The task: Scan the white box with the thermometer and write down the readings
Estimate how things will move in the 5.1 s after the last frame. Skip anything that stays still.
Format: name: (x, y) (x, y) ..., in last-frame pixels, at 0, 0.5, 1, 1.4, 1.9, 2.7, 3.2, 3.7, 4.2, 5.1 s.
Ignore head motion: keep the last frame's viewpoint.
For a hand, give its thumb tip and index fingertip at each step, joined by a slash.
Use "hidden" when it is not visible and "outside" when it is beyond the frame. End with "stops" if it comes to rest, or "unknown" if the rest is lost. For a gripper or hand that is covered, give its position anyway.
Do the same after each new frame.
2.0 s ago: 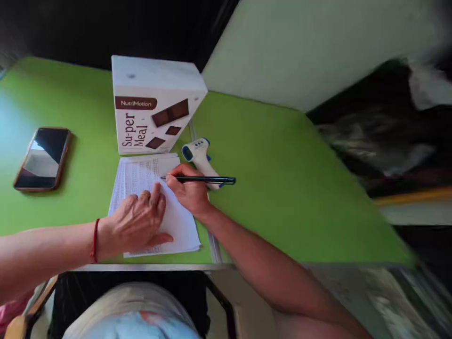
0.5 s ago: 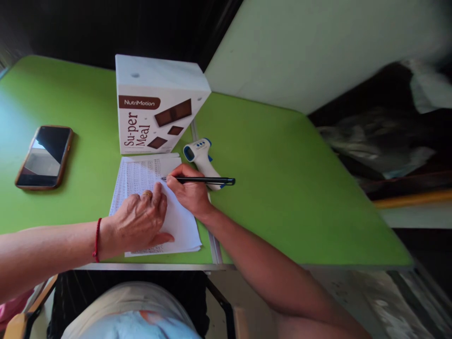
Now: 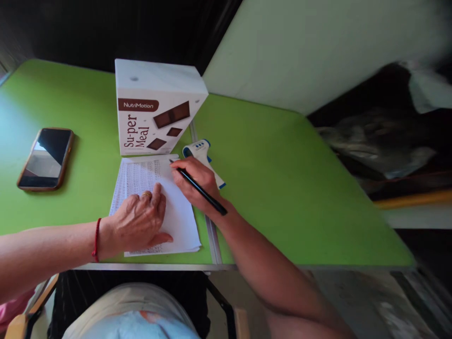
white Super Meal box: (157, 107) (157, 107) (150, 106) (146, 106) (150, 112) stops
white and blue infrared thermometer: (202, 159) (202, 159) (199, 158) (184, 161) (169, 167) (167, 167) (167, 168) (166, 168) (166, 168) (161, 172)
black pen: (198, 187) (182, 194) (190, 217) stops
left hand: (167, 236)/(159, 196) (170, 219)/(155, 205) unknown
right hand: (174, 171)/(169, 172) (184, 171)/(172, 173) (187, 167)/(199, 170) (177, 165)/(170, 169) (159, 171)/(161, 180) (157, 172)/(158, 180) (157, 172)/(157, 180) (156, 172)/(158, 181) (156, 172)/(158, 181) (151, 180)/(152, 179)

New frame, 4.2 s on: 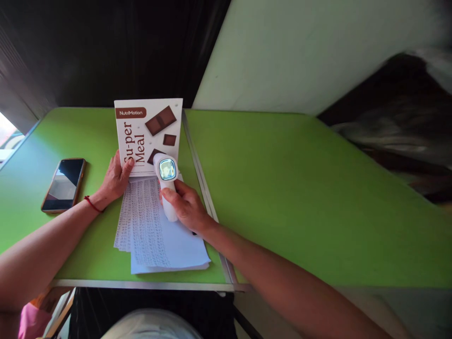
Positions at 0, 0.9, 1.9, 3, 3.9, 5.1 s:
white Super Meal box: (148, 137) (148, 138) (146, 132) (154, 130) stops
white and blue infrared thermometer: (167, 185) (162, 188) (197, 171) (193, 176) stops
black pen: (192, 230) (192, 230) (192, 230) hidden (206, 201) (207, 200)
left hand: (132, 160)/(134, 153) (133, 161)/(133, 155) (133, 163)/(125, 147) (158, 192)/(157, 179) (181, 241)/(173, 217) (180, 241)/(173, 217)
right hand: (160, 188)/(164, 196) (154, 196)/(157, 195) (195, 182)/(202, 183) unknown

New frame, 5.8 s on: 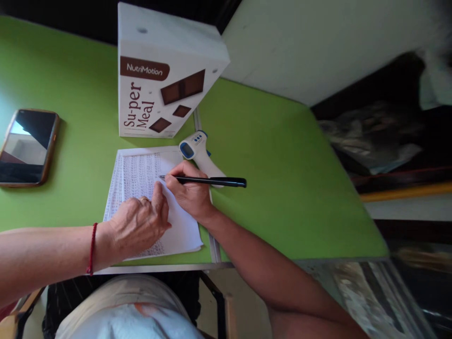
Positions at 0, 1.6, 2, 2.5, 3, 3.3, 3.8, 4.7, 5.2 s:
white Super Meal box: (166, 73) (166, 73) (166, 73) (166, 73) (153, 82) (158, 81) (157, 84) (163, 86) (163, 86)
white and blue infrared thermometer: (201, 154) (201, 154) (201, 154) (201, 154) (196, 150) (237, 136) (182, 152) (177, 151) (176, 150)
black pen: (203, 180) (207, 178) (213, 177) (188, 202) (189, 211) stops
right hand: (168, 175)/(172, 183) (171, 173)/(175, 181) (173, 172)/(176, 178) (182, 169)/(166, 174) (186, 163)/(193, 159) (205, 141)/(190, 139) (166, 154)/(167, 164) (169, 150)/(164, 156) (166, 150)/(164, 155)

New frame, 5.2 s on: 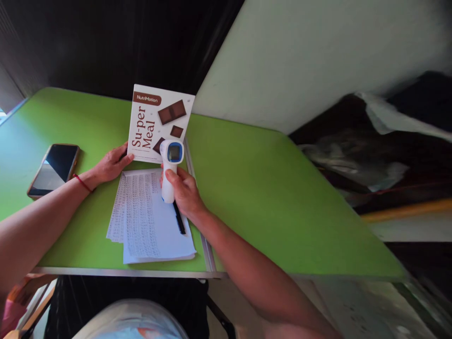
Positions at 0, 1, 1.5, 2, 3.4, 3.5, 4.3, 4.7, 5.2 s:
white and blue infrared thermometer: (170, 169) (167, 169) (190, 163) (187, 170) stops
black pen: (178, 213) (178, 213) (178, 213) (178, 213) (200, 189) (196, 193) stops
right hand: (164, 169)/(163, 175) (159, 173)/(160, 177) (181, 170)/(180, 172) (182, 182)/(188, 181) (169, 191)/(171, 190) (167, 192)/(171, 195) (164, 194)/(169, 200) stops

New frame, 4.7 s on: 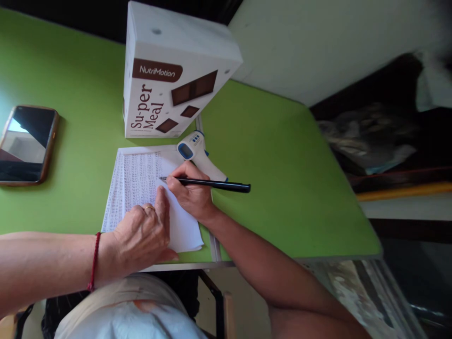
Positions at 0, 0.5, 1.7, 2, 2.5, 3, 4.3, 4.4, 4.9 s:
white Super Meal box: (175, 73) (175, 73) (175, 73) (175, 73) (175, 73) (175, 73) (145, 76) (149, 81) (158, 86)
white and blue infrared thermometer: (198, 155) (198, 155) (198, 155) (198, 155) (198, 155) (198, 155) (204, 138) (195, 143) (176, 151)
black pen: (206, 183) (206, 183) (209, 180) (211, 179) (209, 179) (221, 183) (198, 210) stops
left hand: (173, 253)/(162, 200) (170, 250)/(163, 198) (170, 249)/(163, 196) (170, 250)/(163, 196) (169, 249)/(164, 197) (170, 253)/(160, 199) (120, 107)/(119, 106) (120, 105)/(119, 118) (128, 117)/(128, 123)
right hand: (168, 176)/(174, 184) (167, 177)/(174, 184) (172, 175)/(178, 183) (173, 176)/(179, 183) (172, 175)/(176, 183) (178, 168)/(178, 174) (191, 143)/(190, 154) (189, 145)/(182, 160) (171, 152)/(166, 163)

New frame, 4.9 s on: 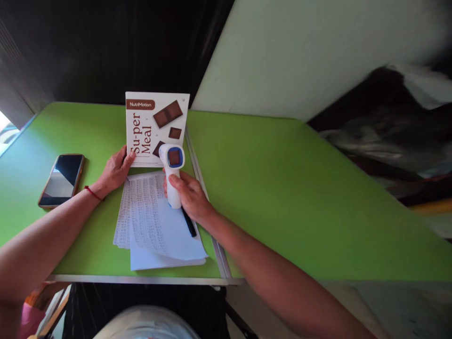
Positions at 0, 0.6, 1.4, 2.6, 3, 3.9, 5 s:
white and blue infrared thermometer: (172, 173) (174, 173) (170, 175) (173, 176) (175, 175) (195, 161) (192, 164)
black pen: (187, 218) (187, 218) (187, 218) (187, 218) (187, 218) (187, 218) (195, 189)
left hand: (136, 152)/(137, 156) (140, 156)/(138, 155) (140, 156)/(139, 154) (139, 157)/(137, 153) (139, 158)/(138, 153) (136, 163)/(128, 142) (159, 193)/(158, 188)
right hand: (168, 174)/(169, 184) (169, 175)/(169, 183) (165, 180)/(165, 185) (162, 190)/(168, 185) (162, 189)/(170, 185) (185, 173)/(193, 165) (193, 175)/(182, 169)

